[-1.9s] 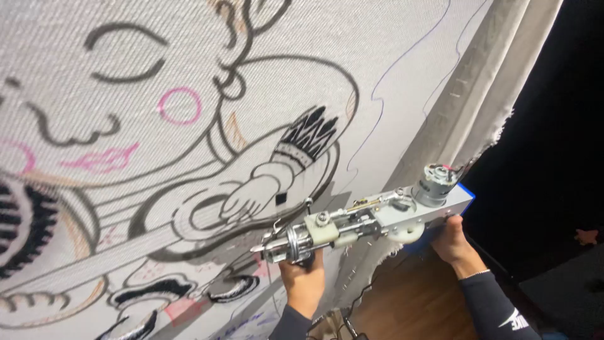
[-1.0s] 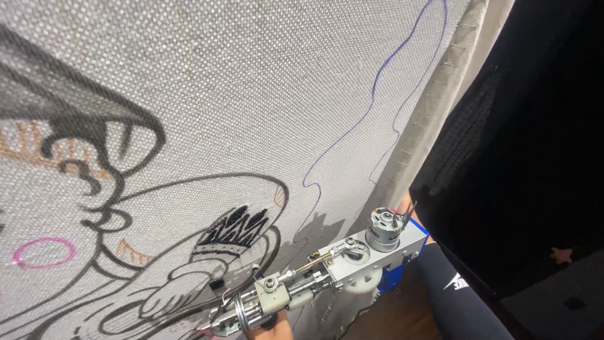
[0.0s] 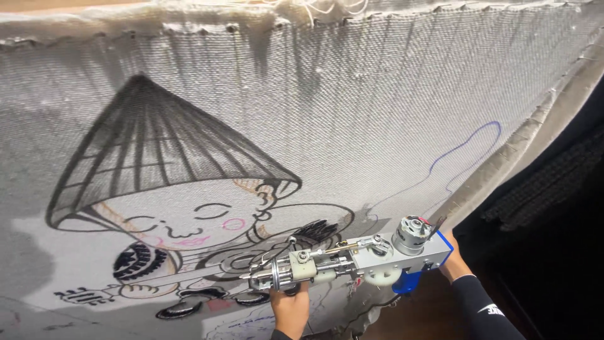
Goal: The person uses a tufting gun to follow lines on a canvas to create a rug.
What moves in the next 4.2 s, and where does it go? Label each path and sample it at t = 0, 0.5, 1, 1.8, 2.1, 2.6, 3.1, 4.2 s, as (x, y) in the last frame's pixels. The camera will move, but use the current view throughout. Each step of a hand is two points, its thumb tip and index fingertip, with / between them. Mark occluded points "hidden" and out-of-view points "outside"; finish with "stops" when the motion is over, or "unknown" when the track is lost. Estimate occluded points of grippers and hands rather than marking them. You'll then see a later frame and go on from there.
silver and blue tufting gun: (363, 260) (379, 273) (395, 272) (421, 288) (426, 290) (425, 292) (422, 289) (424, 287)
left hand: (306, 277)/(301, 269) (309, 281)/(308, 279) (315, 264)/(316, 259) (338, 260)/(340, 261) (346, 261)/(347, 256) (344, 262)/(342, 245) (341, 252)/(341, 245) (343, 252)/(343, 250)
right hand: (439, 221)/(427, 224) (491, 257)/(466, 258) (440, 317)/(420, 294) outside/(441, 329) outside/(448, 333) outside/(445, 337) outside outside

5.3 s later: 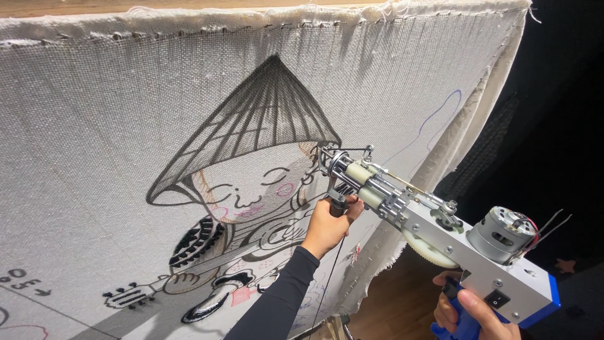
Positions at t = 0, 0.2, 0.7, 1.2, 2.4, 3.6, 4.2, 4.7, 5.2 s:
right hand: (461, 292)/(444, 279) (463, 292)/(446, 278) (468, 297)/(448, 281) (476, 288)/(447, 276) (472, 288)/(443, 274) (469, 292)/(446, 278) stops

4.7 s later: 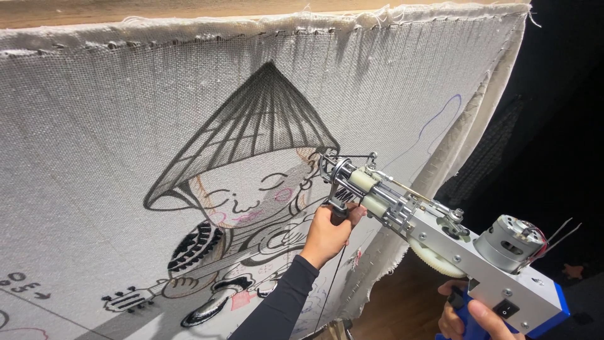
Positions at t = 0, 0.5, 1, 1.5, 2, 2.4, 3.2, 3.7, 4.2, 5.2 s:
silver and blue tufting gun: (442, 243) (440, 243) (435, 242) (432, 240) (428, 238) (423, 236) (397, 222) stops
left hand: (363, 210)/(365, 216) (362, 211)/(365, 216) (360, 210)/(361, 214) (357, 209)/(359, 212) (356, 206)/(356, 210) (353, 204)/(352, 206) (335, 193)/(335, 192) (336, 190)/(336, 186) (336, 190)/(330, 191) (333, 192)/(330, 187)
right hand: (476, 302)/(450, 287) (475, 299)/(450, 285) (473, 300)/(446, 284) (465, 298)/(443, 282) (461, 297)/(440, 282) (462, 287)/(436, 278) (404, 282)/(401, 271) (402, 279)/(400, 273) (399, 280)/(397, 274) (400, 281)/(395, 271)

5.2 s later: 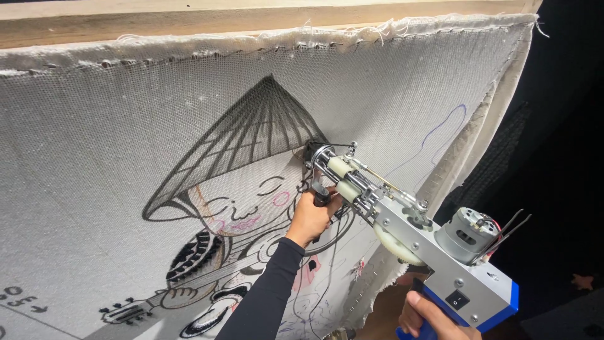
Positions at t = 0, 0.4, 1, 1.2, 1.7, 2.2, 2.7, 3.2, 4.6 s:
silver and blue tufting gun: (407, 229) (425, 247) (446, 260) (442, 259) (438, 256) (433, 248) (413, 233) (408, 227) (464, 261)
left hand: (340, 199)/(337, 193) (353, 212)/(352, 209) (373, 227)/(372, 224) (371, 230)/(369, 223) (370, 231)/(366, 222) (366, 224)/(363, 215) (354, 207)/(352, 201) (349, 202)/(349, 198) (383, 227)/(383, 223)
right hand: (409, 293)/(403, 283) (438, 314)/(430, 292) (459, 325)/(447, 298) (458, 328)/(443, 303) (476, 311)/(439, 296) (450, 319)/(434, 295) (425, 302)/(413, 284) (418, 295)/(416, 286) (487, 336)/(457, 304)

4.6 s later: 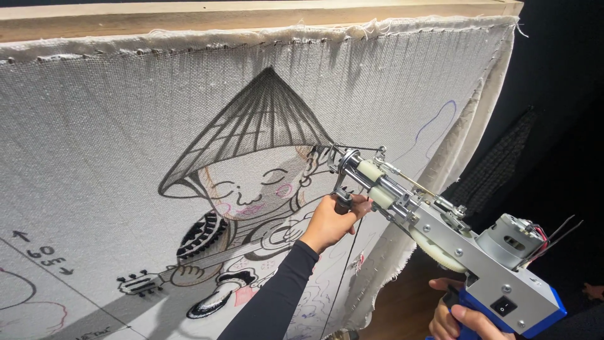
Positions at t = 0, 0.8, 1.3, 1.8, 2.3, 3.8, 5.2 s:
silver and blue tufting gun: (442, 238) (448, 236) (444, 238) (435, 236) (434, 236) (422, 228) (398, 210)
left hand: (367, 207)/(369, 205) (315, 152)/(311, 150) (321, 176)/(318, 174) (367, 217)/(367, 205) (367, 215)/(364, 214) (360, 209)/(357, 208) (341, 191)/(341, 187)
right hand: (465, 307)/(440, 281) (485, 290)/(443, 274) (466, 305)/(447, 282) (466, 297)/(437, 280) (455, 303)/(436, 282) (440, 291)/(424, 273) (407, 271)/(400, 262)

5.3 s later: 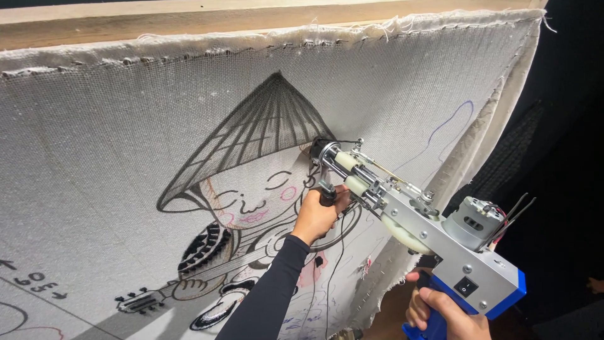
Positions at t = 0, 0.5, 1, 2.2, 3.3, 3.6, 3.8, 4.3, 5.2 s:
silver and blue tufting gun: (412, 222) (412, 222) (448, 251) (444, 247) (407, 227) (407, 226) (405, 222) (410, 225) (461, 256)
left hand: (350, 199)/(349, 194) (346, 201)/(346, 192) (374, 215)/(372, 222) (372, 224)/(367, 223) (350, 207)/(348, 200) (348, 203)/(347, 197) (349, 200)/(347, 197) (350, 201)/(347, 193) (381, 226)/(382, 219)
right hand: (424, 293)/(414, 280) (424, 293)/(411, 274) (480, 315)/(442, 284) (466, 325)/(441, 293) (424, 301)/(410, 279) (421, 297)/(412, 286) (419, 293)/(412, 284) (423, 295)/(411, 279) (514, 319)/(455, 298)

